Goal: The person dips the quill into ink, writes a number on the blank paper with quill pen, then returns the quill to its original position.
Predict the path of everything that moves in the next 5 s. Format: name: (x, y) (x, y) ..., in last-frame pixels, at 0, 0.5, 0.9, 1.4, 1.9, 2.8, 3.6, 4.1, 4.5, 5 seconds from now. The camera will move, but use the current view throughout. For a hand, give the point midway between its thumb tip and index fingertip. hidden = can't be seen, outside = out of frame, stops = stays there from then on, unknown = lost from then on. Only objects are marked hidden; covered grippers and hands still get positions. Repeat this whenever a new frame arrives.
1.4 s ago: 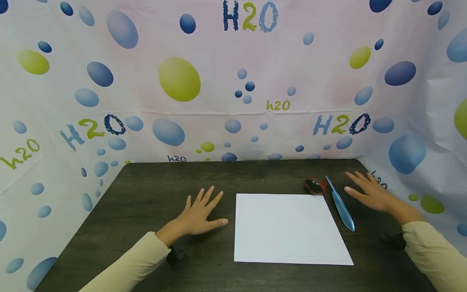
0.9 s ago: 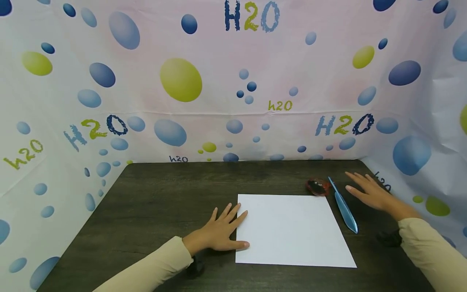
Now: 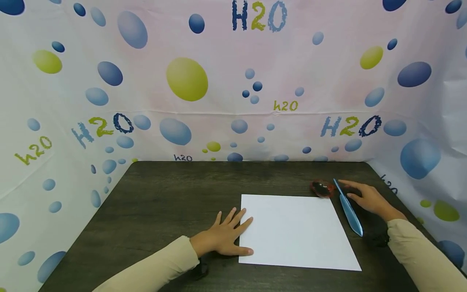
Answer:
blue feather quill pen: (348, 208) (348, 208) (347, 208) (344, 210) (340, 198) (368, 169) (375, 182) (368, 184) (360, 181) (356, 181)
right hand: (344, 188) (343, 193) (342, 195) (343, 196) (341, 190) (351, 178) (346, 183) (338, 185) (333, 187) (329, 189)

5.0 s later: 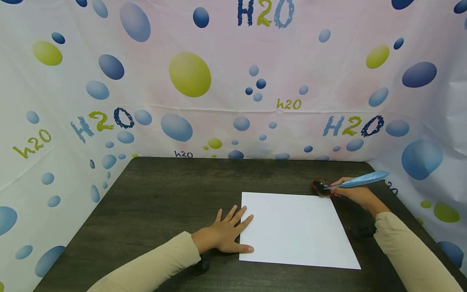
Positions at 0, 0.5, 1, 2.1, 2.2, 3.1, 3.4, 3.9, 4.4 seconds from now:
blue feather quill pen: (358, 181) (359, 181) (358, 181) (361, 183) (362, 183) (352, 190) (343, 194) (329, 201) (325, 201)
right hand: (331, 188) (331, 189) (330, 189) (332, 187) (334, 186) (317, 194) (308, 200) (299, 210) (295, 210)

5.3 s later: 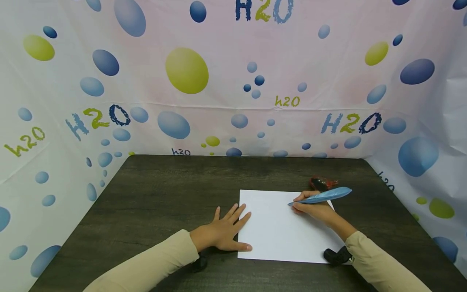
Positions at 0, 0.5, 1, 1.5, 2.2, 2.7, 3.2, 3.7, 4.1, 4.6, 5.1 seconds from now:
blue feather quill pen: (321, 197) (320, 196) (320, 196) (318, 196) (313, 199) (310, 203) (310, 208) (315, 212) (321, 214) (328, 213) (329, 209)
right hand: (293, 205) (292, 204) (292, 204) (291, 205) (285, 209) (282, 215) (282, 222) (287, 229) (294, 233) (300, 229) (300, 223)

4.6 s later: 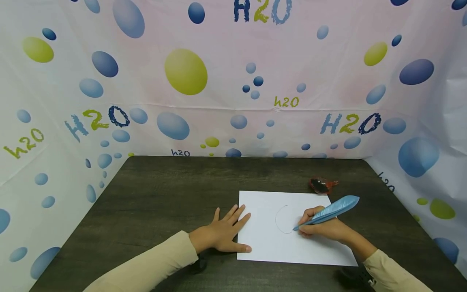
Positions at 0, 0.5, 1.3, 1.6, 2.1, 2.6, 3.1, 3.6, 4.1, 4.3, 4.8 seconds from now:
blue feather quill pen: (328, 213) (328, 209) (320, 206) (316, 206) (311, 208) (310, 210) (310, 210) (324, 203) (338, 198) (344, 195) (358, 193)
right hand: (299, 229) (299, 224) (290, 217) (286, 218) (283, 221) (282, 224) (282, 223) (290, 208) (302, 196) (309, 192) (326, 187)

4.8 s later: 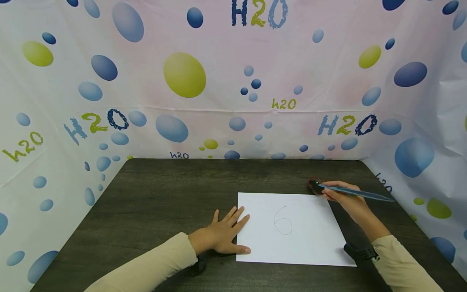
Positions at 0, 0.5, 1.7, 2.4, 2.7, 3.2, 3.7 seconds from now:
blue feather quill pen: (355, 193) (357, 200) (348, 208) stops
right hand: (324, 188) (336, 184) (345, 184) (339, 192) stops

